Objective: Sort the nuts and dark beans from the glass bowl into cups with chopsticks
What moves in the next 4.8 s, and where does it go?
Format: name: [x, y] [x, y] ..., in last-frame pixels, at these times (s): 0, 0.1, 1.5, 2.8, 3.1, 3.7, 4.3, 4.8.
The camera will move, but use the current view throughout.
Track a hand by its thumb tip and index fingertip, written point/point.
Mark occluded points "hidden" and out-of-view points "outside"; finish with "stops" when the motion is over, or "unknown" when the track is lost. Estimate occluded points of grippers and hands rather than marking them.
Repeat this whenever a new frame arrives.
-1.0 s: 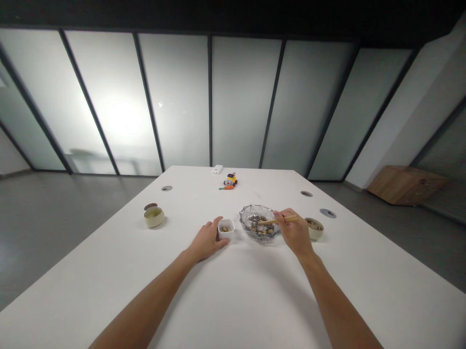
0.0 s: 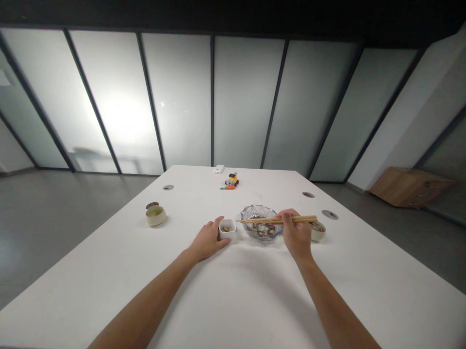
wooden chopsticks: [278, 220] [282, 219] [241, 238] [260, 224] [255, 229] [281, 221] stops
right hand: [283, 210]/[277, 219] [287, 209]/[281, 218] [234, 241]/[234, 242] [261, 221]/[256, 226] [254, 226]/[251, 232] [283, 212]/[278, 220] [284, 212]/[284, 219] [278, 214]/[278, 220]

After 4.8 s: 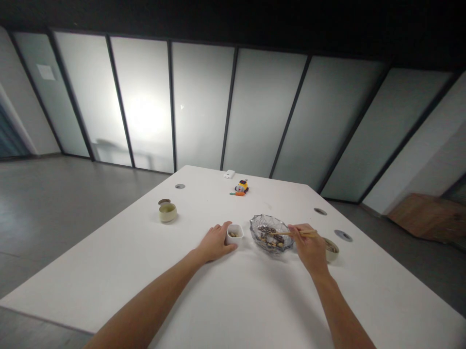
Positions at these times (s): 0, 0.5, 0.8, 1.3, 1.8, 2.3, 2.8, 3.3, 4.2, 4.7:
wooden chopsticks: [293, 234] [292, 234] [293, 235] [302, 231] [283, 235] [288, 232] [302, 240] [306, 244] [301, 242] [302, 244]
right hand: [290, 227]/[288, 233] [290, 226]/[289, 233] [291, 226]/[290, 235] [306, 220]/[298, 229] [291, 224]/[284, 233] [295, 224]/[287, 230] [306, 229]/[302, 238] [309, 234]/[302, 239] [302, 235]/[299, 240] [302, 235]/[298, 240]

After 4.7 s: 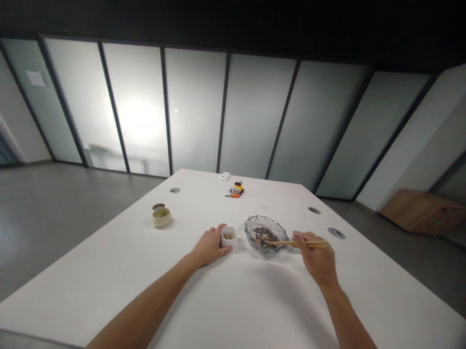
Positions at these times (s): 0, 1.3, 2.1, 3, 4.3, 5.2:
wooden chopsticks: [296, 243] [292, 243] [297, 242] [288, 243] [271, 247] [300, 246]
right hand: [295, 234]/[292, 239] [299, 236]/[289, 241] [298, 236]/[293, 239] [287, 240]/[285, 243] [275, 243]/[270, 249] [307, 237]/[302, 247]

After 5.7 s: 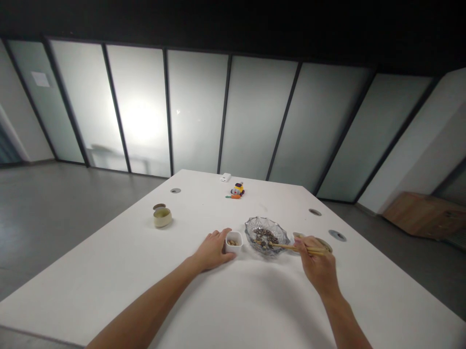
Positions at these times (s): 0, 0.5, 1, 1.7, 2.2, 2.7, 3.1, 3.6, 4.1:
wooden chopsticks: [296, 248] [296, 246] [296, 247] [286, 247] [288, 249] [284, 247] [286, 248] [288, 250] [283, 248]
right hand: [297, 240]/[295, 247] [299, 240]/[294, 244] [302, 242]/[292, 245] [291, 244]/[283, 246] [290, 243]/[284, 247] [286, 243]/[281, 248] [288, 243]/[283, 249] [288, 243]/[284, 249] [285, 244]/[280, 248]

